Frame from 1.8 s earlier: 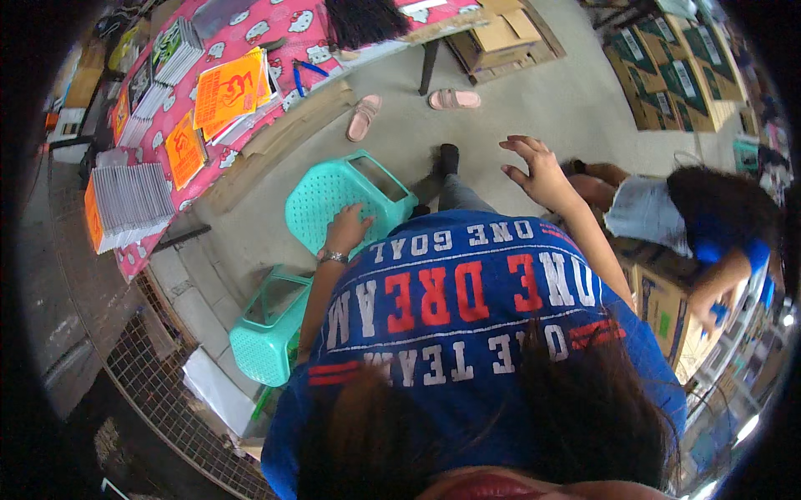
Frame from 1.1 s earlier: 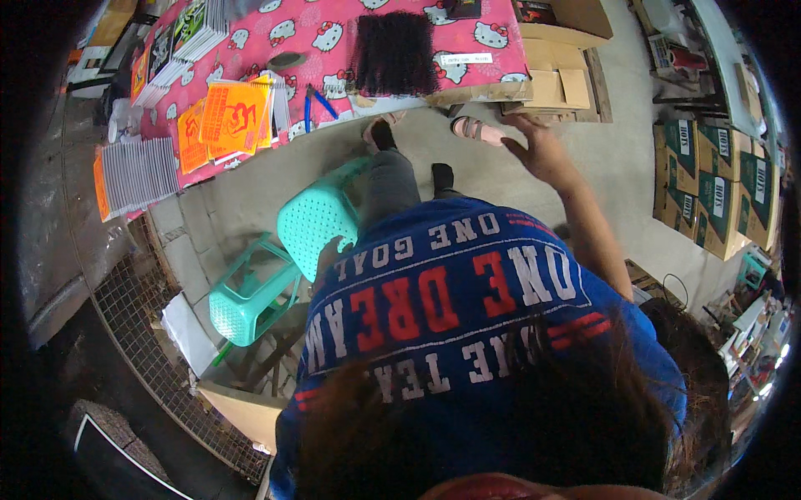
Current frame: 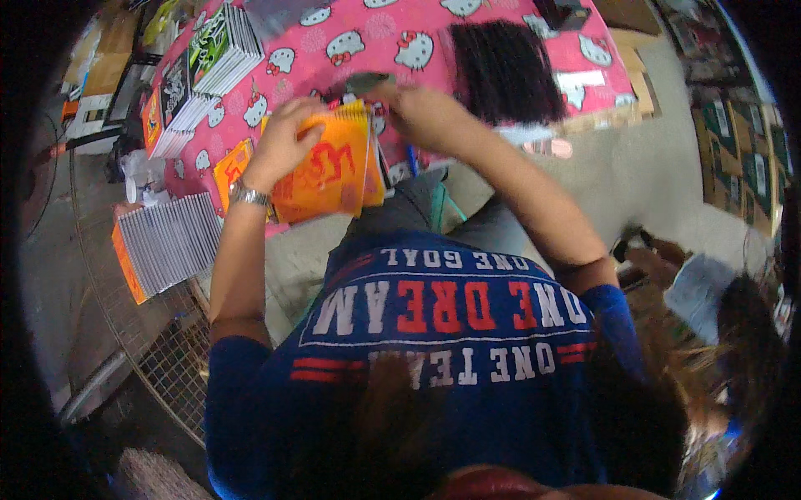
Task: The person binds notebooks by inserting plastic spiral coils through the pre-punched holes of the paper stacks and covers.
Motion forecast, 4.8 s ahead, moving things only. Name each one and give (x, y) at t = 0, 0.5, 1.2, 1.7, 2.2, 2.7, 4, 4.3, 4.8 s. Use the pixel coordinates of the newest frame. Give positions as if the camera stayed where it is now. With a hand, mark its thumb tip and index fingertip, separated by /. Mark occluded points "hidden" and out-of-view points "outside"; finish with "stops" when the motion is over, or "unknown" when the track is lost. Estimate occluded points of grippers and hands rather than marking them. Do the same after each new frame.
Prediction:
orange gymnastics notebook: (320, 162) (273, 227) (303, 228) (288, 224) (281, 220) (282, 214) (285, 208) (288, 214) (287, 227)
black spiral coil: (357, 115) (354, 123) (349, 142) (350, 131) (374, 146) (391, 162) (378, 167) (375, 167) (362, 175)
dark green rubber pad: (363, 84) hidden hidden hidden hidden (381, 38) (331, 130) (319, 124) (309, 119)
left hand: (322, 132)/(327, 109) (256, 119)/(240, 99) (307, 150)/(277, 133) (298, 151)/(272, 130) (293, 165)/(284, 151) (305, 176)/(279, 157) (310, 163)/(279, 143) (309, 164)/(277, 138) (304, 175)/(272, 142)
right hand: (388, 115)/(374, 96) (354, 132)/(352, 110) (354, 159)/(340, 139) (342, 157)/(313, 144) (360, 77)/(350, 66) (394, 51)/(399, 51) (342, 155)/(326, 121) (317, 138)/(310, 106) (290, 150)/(273, 122)

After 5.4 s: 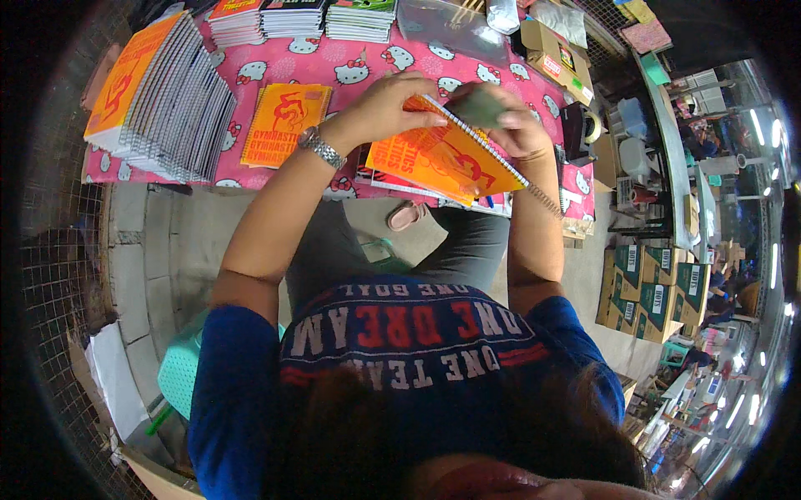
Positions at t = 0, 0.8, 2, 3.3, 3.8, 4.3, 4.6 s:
orange gymnastics notebook: (458, 147) (538, 131) (561, 111) (508, 114) (324, 123) (458, 125) (458, 125)
orange gymnastics notebook: (413, 167) (413, 167) (413, 167) (413, 167) (413, 167) (421, 150) (430, 137)
black spiral coil: (496, 152) (486, 137) (472, 85) (459, 92) (321, 128) (337, 124) hidden
dark green rubber pad: (478, 107) (470, 97) (489, 129) stops
blue-handled pliers: (489, 194) (489, 194) (454, 167) (425, 160) (502, 187) stops
left hand: (438, 124)/(427, 104) (436, 115)/(430, 100) (429, 99)/(413, 97) (372, 103)/(377, 91) (307, 77)/(307, 65) (435, 128)/(443, 114) (431, 104)/(436, 91)
right hand: (508, 112)/(469, 86) (480, 108)/(457, 89) (451, 188)/(476, 147) (438, 176)/(425, 142) (484, 160)/(496, 154) (514, 153)/(512, 155) (532, 144)/(532, 138)

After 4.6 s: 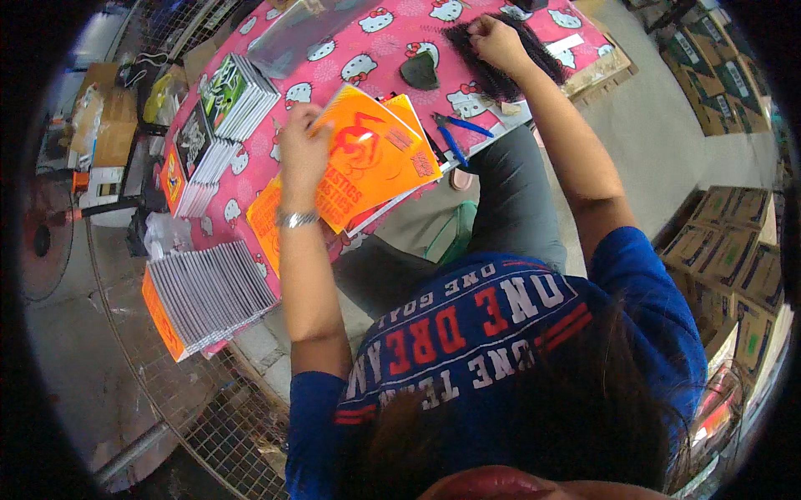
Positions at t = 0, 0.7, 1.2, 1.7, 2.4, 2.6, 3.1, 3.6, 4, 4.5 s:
orange gymnastics notebook: (358, 152) (328, 179) (335, 163) (332, 168) (339, 160) (342, 159) (345, 167) (334, 192) (347, 166) (341, 167)
black spiral coil: (491, 47) (403, 144) (393, 130) (395, 139) (404, 137) (406, 142) (431, 153) (467, 183) (492, 144) (408, 147)
dark green rubber pad: (419, 71) (419, 71) (419, 71) (419, 71) (419, 71) (419, 71) (419, 71) (407, 70) (394, 132) (383, 124)
left hand: (331, 126)/(323, 113) (364, 175)/(343, 169) (363, 158)/(344, 153) (361, 161)/(344, 156) (369, 156)/(355, 144) (370, 154)/(356, 141) (379, 166)/(367, 155) (374, 185)/(337, 175) (389, 160)/(346, 150) (377, 165)/(347, 150)
right hand: (472, 37)/(468, 31) (401, 156)/(386, 146) (406, 137)/(372, 136) (405, 141)/(381, 137) (397, 139)/(380, 132) (391, 138)/(376, 124) (395, 106)/(382, 97) (403, 86)/(415, 65) (410, 108)/(372, 110) (402, 138)/(377, 129)

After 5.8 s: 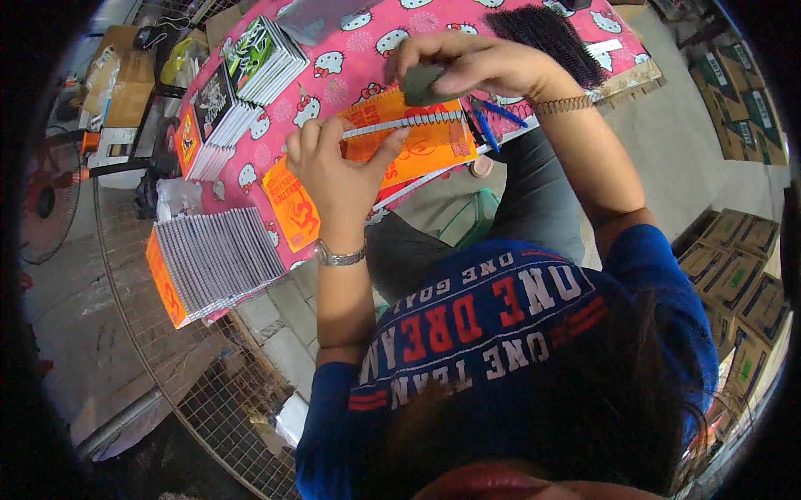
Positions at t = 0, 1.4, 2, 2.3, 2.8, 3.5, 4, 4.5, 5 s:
orange gymnastics notebook: (382, 137) (378, 150) (370, 170) (372, 165) (393, 160) (397, 152) (394, 149) (378, 142) (362, 116)
black spiral coil: (494, 111) (458, 105) (382, 148) (383, 149) (464, 138) (474, 140) (451, 141) (409, 118) (364, 86)
dark green rubber pad: (425, 85) (388, 101) (389, 88) (398, 94) (411, 103) (402, 114) (370, 120) (416, 88) (460, 61)
left hand: (398, 132)/(351, 130) (350, 153)/(318, 159) (353, 164)/(323, 163) (354, 163)/(324, 164) (358, 168)/(327, 167) (376, 159)/(339, 156) (372, 155)/(332, 142) (343, 145)/(306, 132) (318, 150)/(310, 145)
right hand: (452, 98)/(414, 94) (378, 105)/(371, 88) (399, 160)/(405, 137) (387, 149)/(378, 127) (406, 126)/(399, 107) (379, 126)/(384, 129) (353, 140)/(357, 134) (350, 87)/(370, 75) (484, 121)/(487, 93)

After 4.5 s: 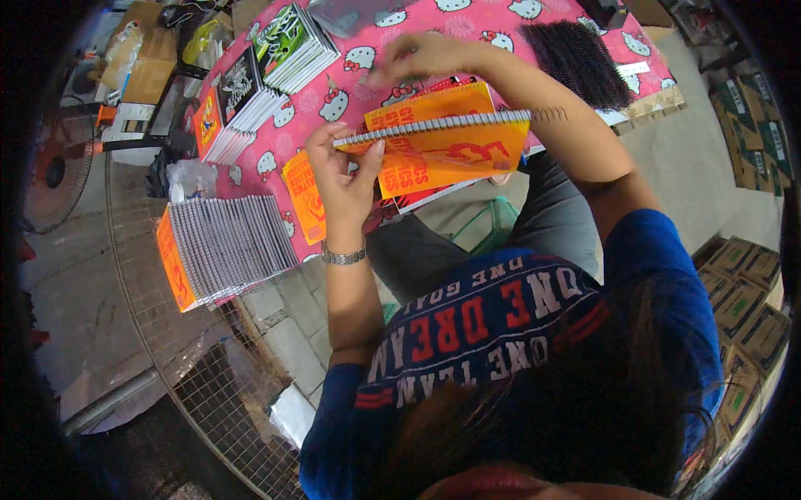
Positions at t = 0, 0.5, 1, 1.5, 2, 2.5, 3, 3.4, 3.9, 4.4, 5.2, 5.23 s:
orange gymnastics notebook: (438, 145) (419, 113) (427, 110) (430, 115) (300, 198) (318, 186) stops
orange gymnastics notebook: (428, 109) (428, 109) (428, 109) (428, 109) (428, 109) (438, 134) (429, 131) (428, 121) (423, 133) (420, 136) (410, 138) (410, 138)
black spiral coil: (451, 121) (407, 83) (416, 85) (411, 90) hidden hidden hidden hidden hidden hidden hidden hidden
black spiral coil: hidden hidden hidden hidden hidden (559, 44) (539, 40) (530, 38) (501, 101) (491, 126) (528, 121) (534, 129)
dark green rubber pad: (461, 91) (505, 71) (505, 71) (505, 71) (505, 71) (505, 71) (505, 71) (505, 71) (505, 71) (505, 71) (487, 68) (485, 68)
blue-handled pliers: (519, 134) (517, 134) (419, 182) (397, 194) (522, 122) (530, 123) stops
left hand: (381, 140)/(344, 121) (354, 142)/(345, 135) (360, 137)/(351, 134) (351, 155)/(346, 144) (284, 146)/(280, 136) (417, 97)/(417, 84) (403, 136)/(404, 112) (413, 111)/(402, 95) (445, 127)/(434, 112) (448, 136)/(437, 120) (465, 143)/(453, 129) (461, 144)/(448, 131)
right hand: (391, 82)/(410, 71) (515, 131)/(521, 103) (441, 198)/(421, 146) (399, 207)/(378, 167) (521, 102)/(528, 86) (547, 40)/(552, 42) (547, 26)/(527, 18) (536, 35)/(503, 42) (504, 99)/(484, 82) (506, 135)/(471, 119) (500, 72)/(497, 68) (498, 75)/(496, 72)

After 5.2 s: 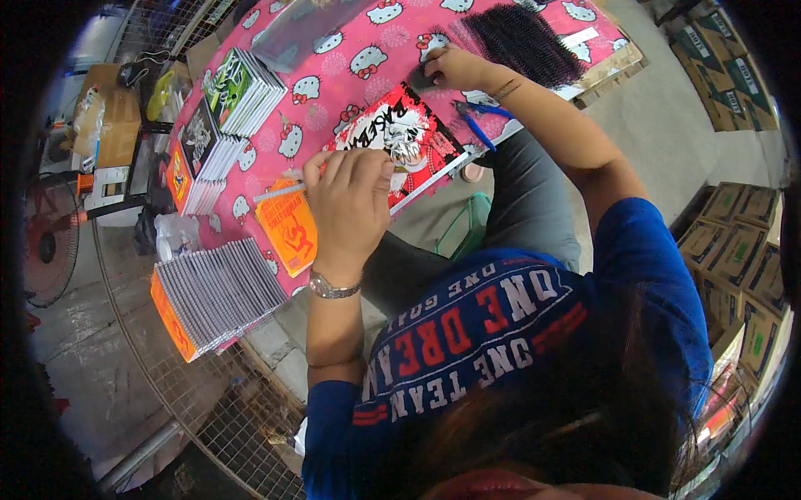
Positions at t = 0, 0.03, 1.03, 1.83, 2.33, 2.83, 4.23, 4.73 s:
orange gymnastics notebook: (338, 177) (337, 176) (339, 180) (305, 215) (285, 212) (283, 213) (303, 201) (279, 176)
black spiral coil: (457, 125) (465, 131) (481, 130) (454, 127) (448, 125) (424, 140) (366, 144) (308, 120)
dark green rubber pad: (422, 75) (422, 75) (405, 124) (375, 135) (364, 131) (338, 129) (317, 125) (424, 75)
left hand: (397, 164)/(383, 153) (393, 166)/(379, 157) (394, 158)/(366, 151) (360, 170)/(318, 170) (363, 163)/(316, 170) (350, 170)/(314, 172) (308, 180)/(286, 175) (297, 183)/(292, 180)
right hand: (436, 75)/(434, 72) (437, 78)/(435, 75) (427, 134)/(403, 131) (395, 146)/(375, 140) (386, 131)/(344, 133) (361, 121)/(318, 144) (326, 138)/(321, 128) (475, 134)/(472, 106)

